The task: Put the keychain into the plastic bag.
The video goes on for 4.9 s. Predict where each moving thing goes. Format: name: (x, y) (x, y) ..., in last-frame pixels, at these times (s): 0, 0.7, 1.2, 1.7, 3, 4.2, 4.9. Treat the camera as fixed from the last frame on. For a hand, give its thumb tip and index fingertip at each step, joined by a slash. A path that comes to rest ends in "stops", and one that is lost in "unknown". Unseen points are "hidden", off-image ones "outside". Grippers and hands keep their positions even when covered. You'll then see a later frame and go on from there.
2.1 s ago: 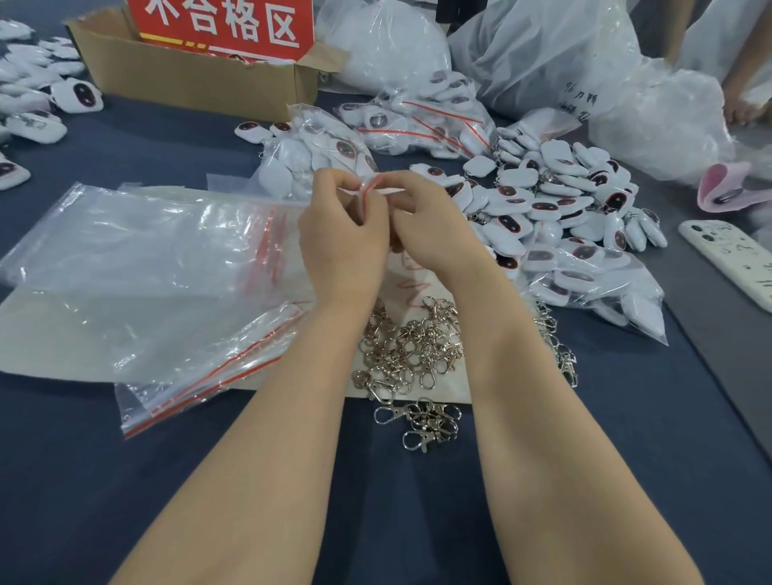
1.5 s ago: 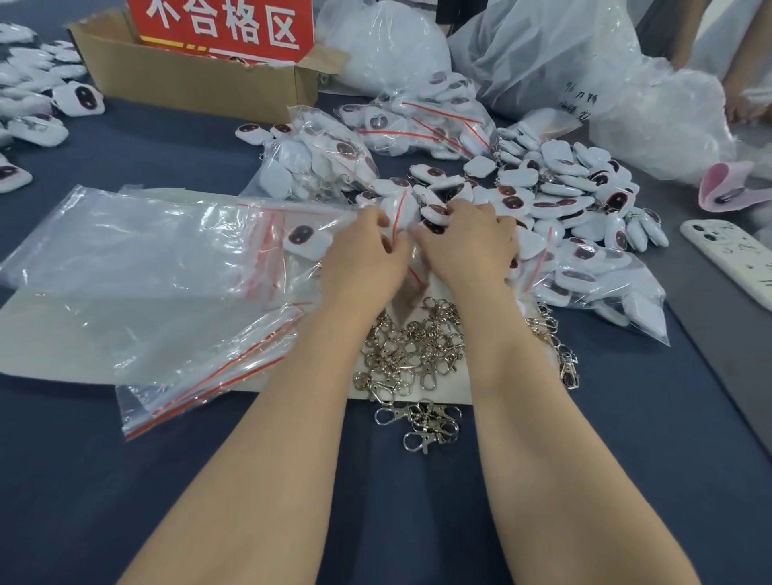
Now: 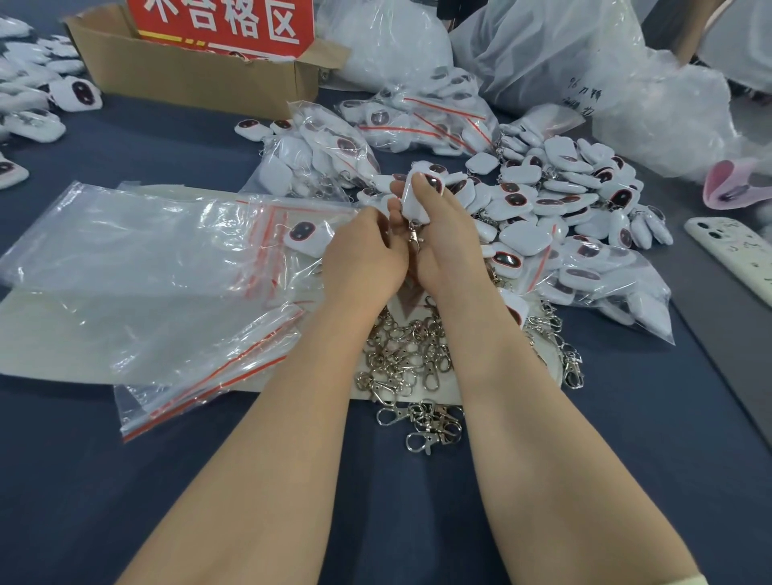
white keychain with dark oval face: (420, 197) (405, 192) (402, 188) (402, 193) (329, 224) stops
white keychain with dark oval face: hidden hidden hidden hidden (423, 216) (416, 205) (420, 199)
left hand: (392, 227)/(386, 229) (388, 229)/(385, 224) (384, 219)/(380, 223) (373, 209)/(373, 205) (394, 215)/(384, 208) (385, 218)/(378, 207) (384, 219)/(377, 207)
right hand: (409, 179)/(401, 182) (404, 184)/(381, 182) (385, 199)/(378, 177) (391, 185)/(416, 183) (412, 219)/(424, 214) (413, 174)/(400, 186) (407, 187)/(404, 190)

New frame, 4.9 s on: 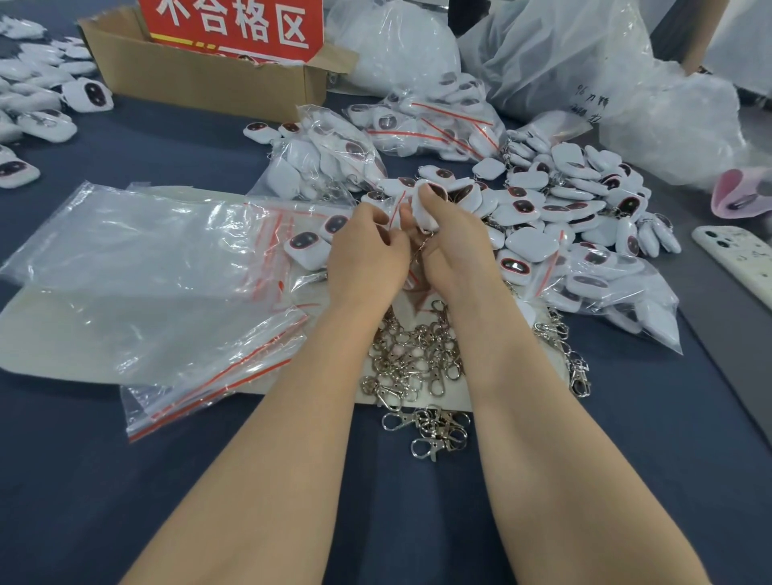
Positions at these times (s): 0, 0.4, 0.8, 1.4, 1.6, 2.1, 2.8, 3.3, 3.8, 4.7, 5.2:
white keychain with dark oval face: (427, 204) (422, 198) (416, 200) (419, 187) (414, 190) (394, 195) hidden hidden hidden hidden hidden
white keychain with dark oval face: hidden hidden hidden hidden hidden hidden (462, 188) (464, 210) (432, 185) (443, 200) (430, 199)
left hand: (391, 223)/(384, 211) (395, 225)/(385, 213) (392, 227)/(386, 214) (396, 223)/(385, 212) (394, 225)/(382, 209) (391, 197)/(389, 187) (408, 213)/(399, 201) (413, 221)/(399, 210) (412, 223)/(398, 212) (409, 218)/(396, 213) (410, 224)/(399, 218)
right hand: (414, 192)/(412, 195) (406, 192)/(404, 188) (417, 189)/(401, 191) (411, 199)/(409, 182) (408, 198)/(417, 201) (399, 221)/(379, 222) (467, 198)/(465, 187) (467, 210)/(465, 191) (426, 173)/(437, 192) (431, 195)/(429, 192) (422, 189)/(407, 192)

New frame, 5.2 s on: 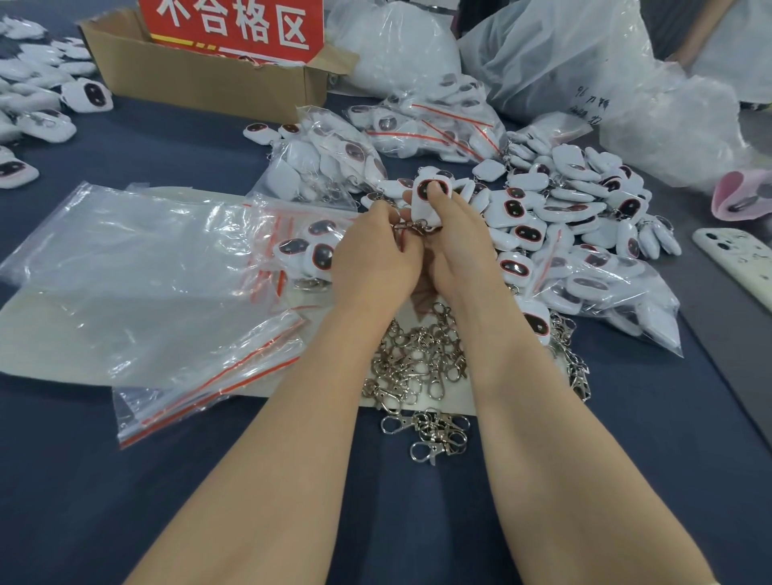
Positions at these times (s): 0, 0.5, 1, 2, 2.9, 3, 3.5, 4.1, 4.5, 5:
white keychain with dark oval face: (429, 200) (424, 199) (439, 191) (389, 198) hidden hidden hidden hidden hidden hidden
white keychain with dark oval face: hidden hidden hidden hidden hidden hidden (451, 177) (421, 203) (428, 201) (430, 212)
left hand: (410, 226)/(399, 220) (405, 225)/(395, 214) (400, 219)/(389, 203) (381, 189)/(380, 179) (400, 214)/(395, 205) (395, 213)/(392, 202) stops
right hand: (422, 191)/(407, 194) (411, 209)/(398, 195) (434, 188)/(442, 192) (426, 208)/(399, 188) (419, 237)/(410, 205) (418, 238)/(416, 212) (450, 193)/(460, 188) (433, 192)/(401, 203) (421, 201)/(414, 205) (413, 208)/(412, 200)

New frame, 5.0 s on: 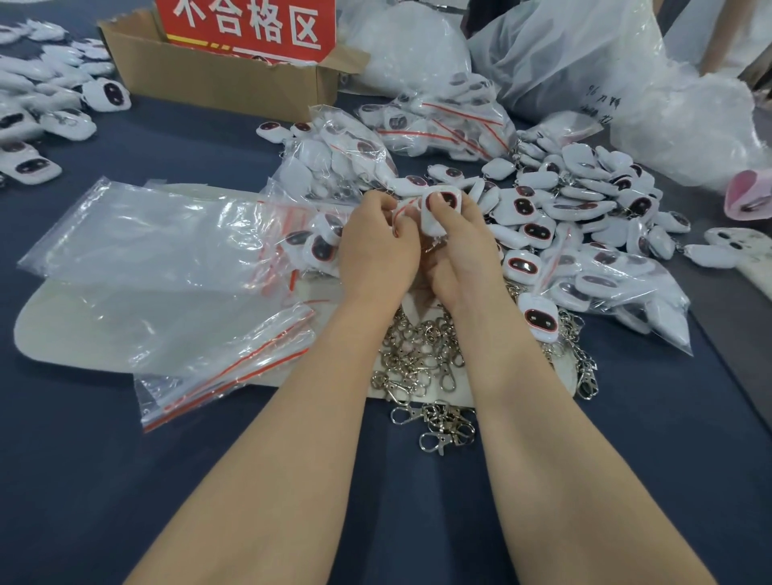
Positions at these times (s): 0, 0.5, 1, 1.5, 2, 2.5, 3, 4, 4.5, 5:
white keychain with dark oval face: (440, 209) (434, 208) (432, 207) (439, 199) (419, 202) hidden hidden hidden hidden hidden
white keychain with dark oval face: hidden hidden hidden hidden hidden hidden (437, 222) (443, 198) (464, 199) (440, 196)
left hand: (406, 206)/(398, 202) (405, 204)/(396, 202) (406, 205)/(399, 201) (402, 206)/(398, 202) (412, 200)/(410, 183) (414, 194)/(415, 180) (415, 216)/(409, 206) (414, 214)/(404, 182) (415, 220)/(410, 206) (409, 220)/(409, 204)
right hand: (423, 205)/(422, 197) (416, 207)/(408, 203) (431, 202)/(411, 198) (425, 218)/(421, 195) (410, 210)/(412, 212) (400, 226)/(391, 231) (435, 235)/(443, 214) (433, 198)/(437, 184) (453, 191)/(436, 195) (419, 193)/(421, 190)

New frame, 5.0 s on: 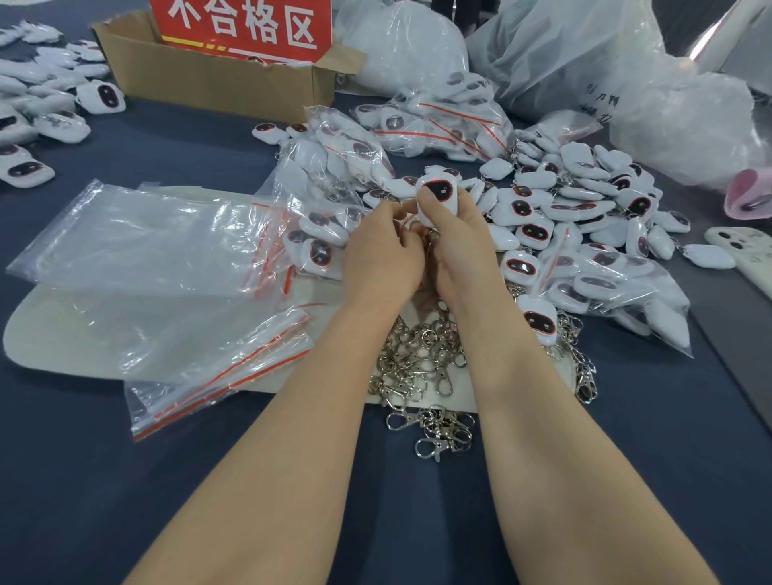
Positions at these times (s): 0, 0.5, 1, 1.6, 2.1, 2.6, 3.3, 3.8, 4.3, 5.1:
white keychain with dark oval face: (437, 198) (431, 199) (452, 182) hidden hidden hidden hidden hidden hidden hidden
white keychain with dark oval face: hidden hidden hidden hidden hidden (486, 230) (451, 184) (443, 205) (433, 199) (437, 197)
left hand: (406, 222)/(406, 206) (401, 227)/(407, 210) (404, 214)/(400, 202) (420, 193)/(423, 173) (397, 181)/(403, 166) (413, 220)/(413, 209) (422, 227)/(414, 220) (416, 242)/(412, 221) (413, 242)/(414, 216) (418, 240)/(417, 206)
right hand: (415, 196)/(417, 192) (427, 192)/(407, 193) (441, 187)/(450, 180) (405, 219)/(391, 219) (388, 215)/(378, 198) (488, 233)/(502, 218) (438, 179)/(450, 196) (442, 188)/(423, 200) (428, 185)/(407, 193) (422, 186)/(410, 198)

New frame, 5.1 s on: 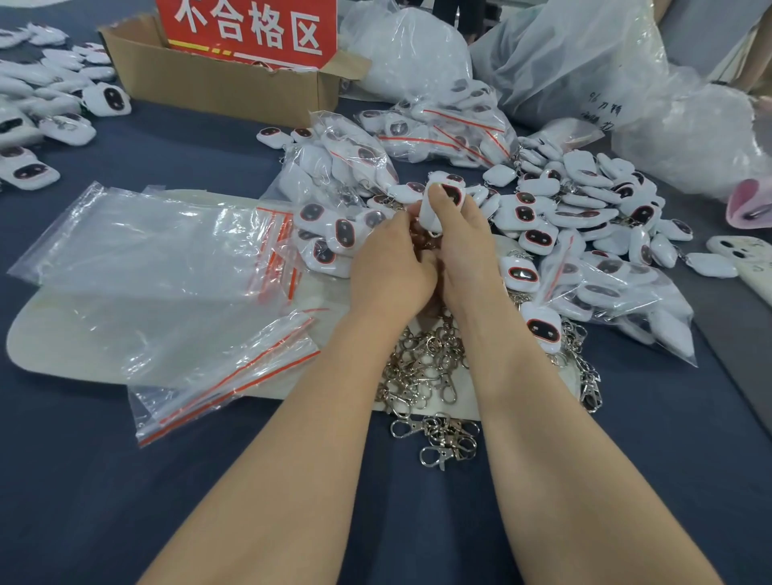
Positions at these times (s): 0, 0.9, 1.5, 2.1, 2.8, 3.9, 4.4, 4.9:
white keychain with dark oval face: (442, 203) (433, 208) (438, 206) (436, 210) (433, 211) (431, 210) stops
left hand: (423, 246)/(422, 212) (420, 245)/(417, 222) (422, 240)/(415, 220) (422, 241)/(411, 212) (419, 243)/(410, 209) (415, 241)/(405, 213) (416, 241)/(406, 211) (414, 240)/(409, 219)
right hand: (427, 191)/(415, 203) (431, 199)/(416, 200) (422, 220)/(407, 202) (415, 206)/(413, 207) (417, 205)/(409, 205) (414, 207)/(409, 205) (417, 204)/(409, 205) (422, 204)/(416, 196)

